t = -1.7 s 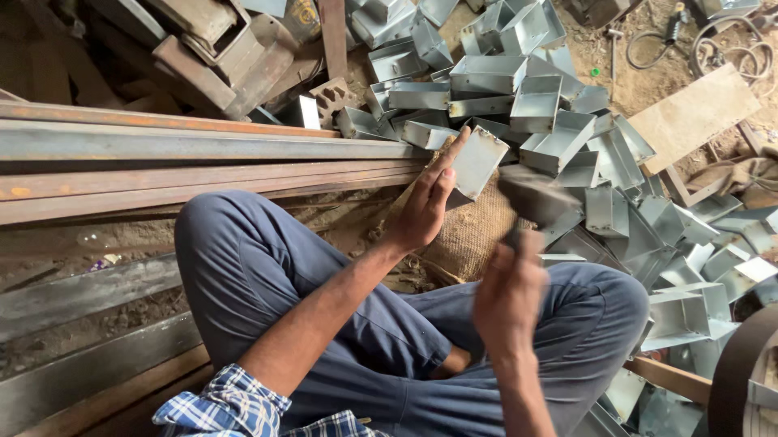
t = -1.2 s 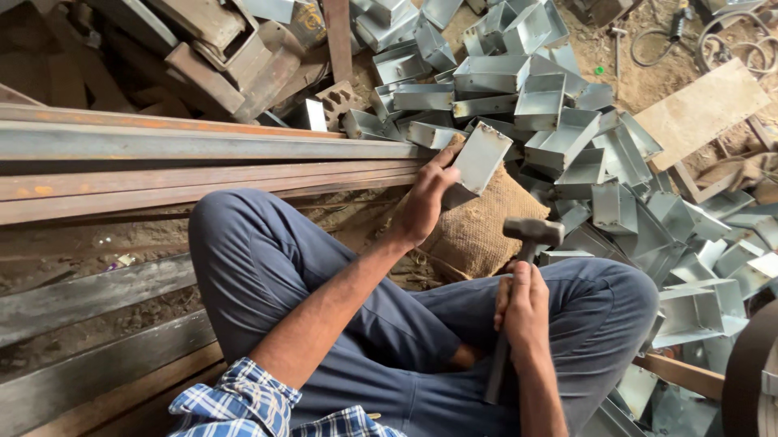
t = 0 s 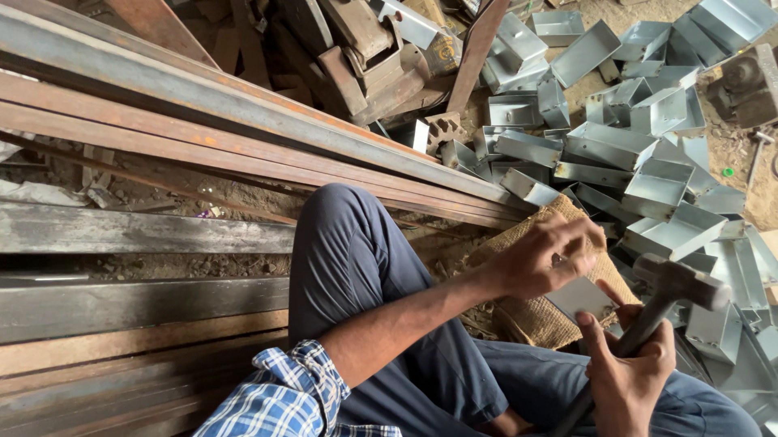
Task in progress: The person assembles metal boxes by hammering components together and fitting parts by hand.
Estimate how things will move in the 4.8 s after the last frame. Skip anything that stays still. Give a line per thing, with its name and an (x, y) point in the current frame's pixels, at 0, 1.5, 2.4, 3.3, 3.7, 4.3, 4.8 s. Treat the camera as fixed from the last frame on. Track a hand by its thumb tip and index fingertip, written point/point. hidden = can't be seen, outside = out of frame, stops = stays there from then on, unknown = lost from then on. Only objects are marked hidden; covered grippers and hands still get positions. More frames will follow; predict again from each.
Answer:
galvanized open metal box: (581, 295) (568, 243) (583, 247) (524, 178) (518, 210) (517, 227) (555, 206)
dark steel hammer: (639, 334) (651, 294) (656, 312) (558, 314) (556, 310) (559, 311) (555, 325)
left hand: (595, 261)/(600, 250) (565, 286)/(573, 211) (567, 296)/(575, 208) (477, 194)/(535, 205) (498, 187)/(558, 203) (468, 219)/(513, 236) (508, 223)/(535, 238)
right hand: (583, 314)/(624, 315) (634, 302)/(642, 322) (641, 310)/(640, 331) (551, 297)/(552, 311) (543, 298)/(560, 309) (548, 299)/(564, 311) (545, 304)/(562, 313)

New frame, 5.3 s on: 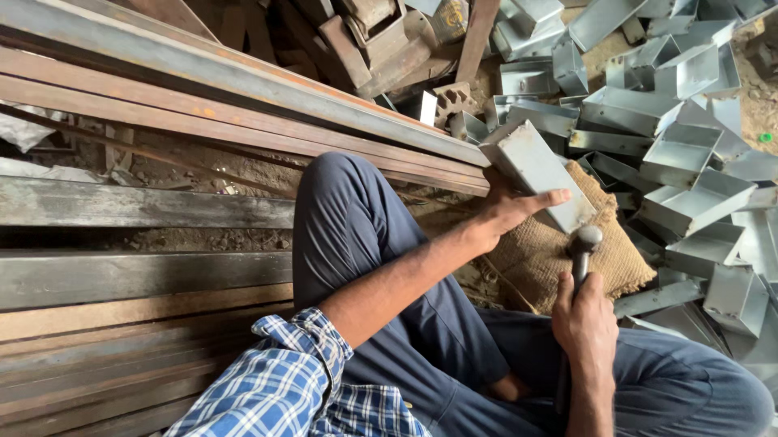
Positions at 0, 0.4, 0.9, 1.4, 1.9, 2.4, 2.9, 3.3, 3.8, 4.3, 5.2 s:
galvanized open metal box: (537, 176) (540, 184) (529, 180) (528, 188) (527, 190) (546, 189) (559, 194) (556, 195) (555, 195) (553, 193) (541, 193)
dark steel hammer: (577, 288) (582, 286) (576, 279) (606, 276) (611, 261) (623, 308) (598, 290) (596, 289) (589, 289) stops
left hand: (566, 202)/(551, 177) (556, 193)/(535, 185) (541, 191)/(535, 192) (544, 199)/(527, 190) (543, 203)/(528, 192) (564, 201)/(531, 187) (572, 205)/(554, 184) (569, 207)/(553, 195) (570, 206)/(553, 193) (561, 199)/(539, 191) (539, 179)/(531, 197)
right hand: (563, 275)/(580, 291) (567, 277)/(583, 294) (562, 272)/(571, 287) (603, 269)/(605, 274) (609, 257)/(612, 266) (623, 278)/(607, 296) (594, 280)/(583, 288) (592, 280)/(583, 290) (580, 278)/(580, 291) stops

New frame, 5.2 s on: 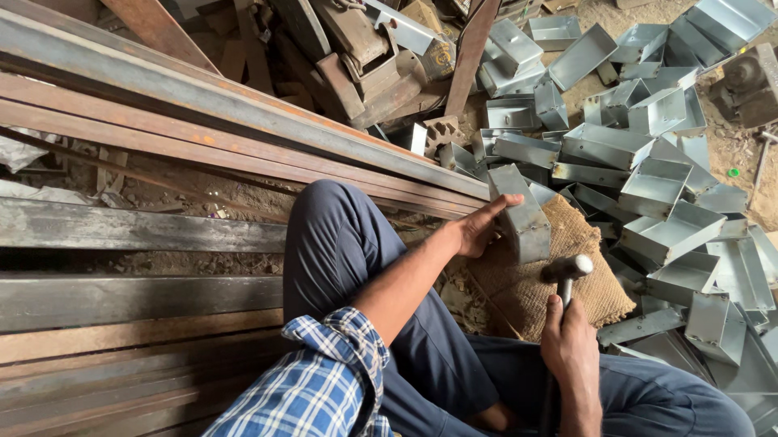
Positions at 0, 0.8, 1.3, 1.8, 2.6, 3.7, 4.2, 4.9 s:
dark steel hammer: (563, 310) (560, 310) (559, 308) (572, 314) (582, 327) (552, 313) stops
left hand: (515, 201)/(511, 218) (516, 199)/(514, 219) (535, 234)/(523, 218) (525, 234)/(512, 228) (524, 223)/(520, 225) (532, 229)/(524, 226) stops
right hand: (554, 296)/(558, 309) (553, 297)/(553, 313) (556, 295)/(552, 307) (569, 305)/(554, 310) (593, 309)/(569, 322) (542, 310)/(556, 325) stops

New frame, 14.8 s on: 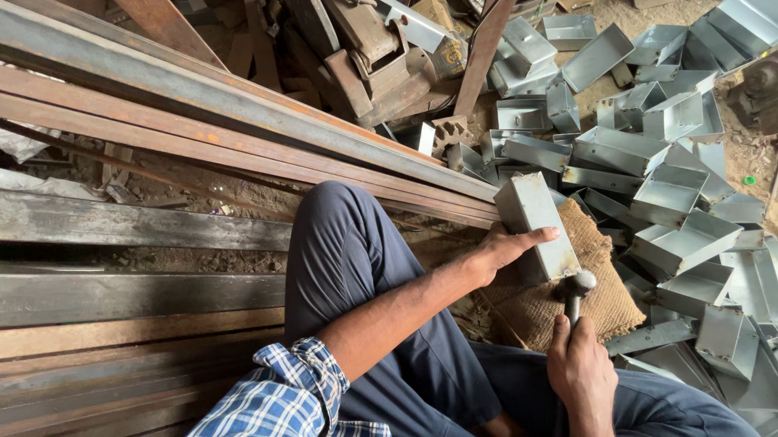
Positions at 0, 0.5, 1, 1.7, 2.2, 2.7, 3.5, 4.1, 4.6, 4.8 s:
galvanized open metal box: (537, 228) (538, 228) (537, 228) (574, 273) (585, 291) (576, 255) (573, 264) (569, 276) (570, 262) (570, 258)
dark steel hammer: (571, 324) (572, 324) (571, 324) (621, 349) (610, 343) (623, 358) (583, 367) (580, 358) (653, 368) (720, 348)
left hand: (553, 239)/(541, 231) (553, 238)/(540, 231) (554, 240)/(537, 231) (559, 272)/(560, 255) (551, 314)/(570, 262) (551, 276)/(551, 239) (553, 294)/(561, 236) (532, 317)/(593, 240) (563, 304)/(570, 219) (565, 308)/(571, 217)
right hand: (560, 319)/(573, 337) (559, 319)/(574, 335) (559, 318)/(572, 337) (571, 328)/(604, 329) (610, 307)/(623, 315) (635, 340)/(607, 344) (596, 352)/(571, 354) (592, 340)/(565, 341) (644, 341)/(638, 354) (701, 339)/(693, 354)

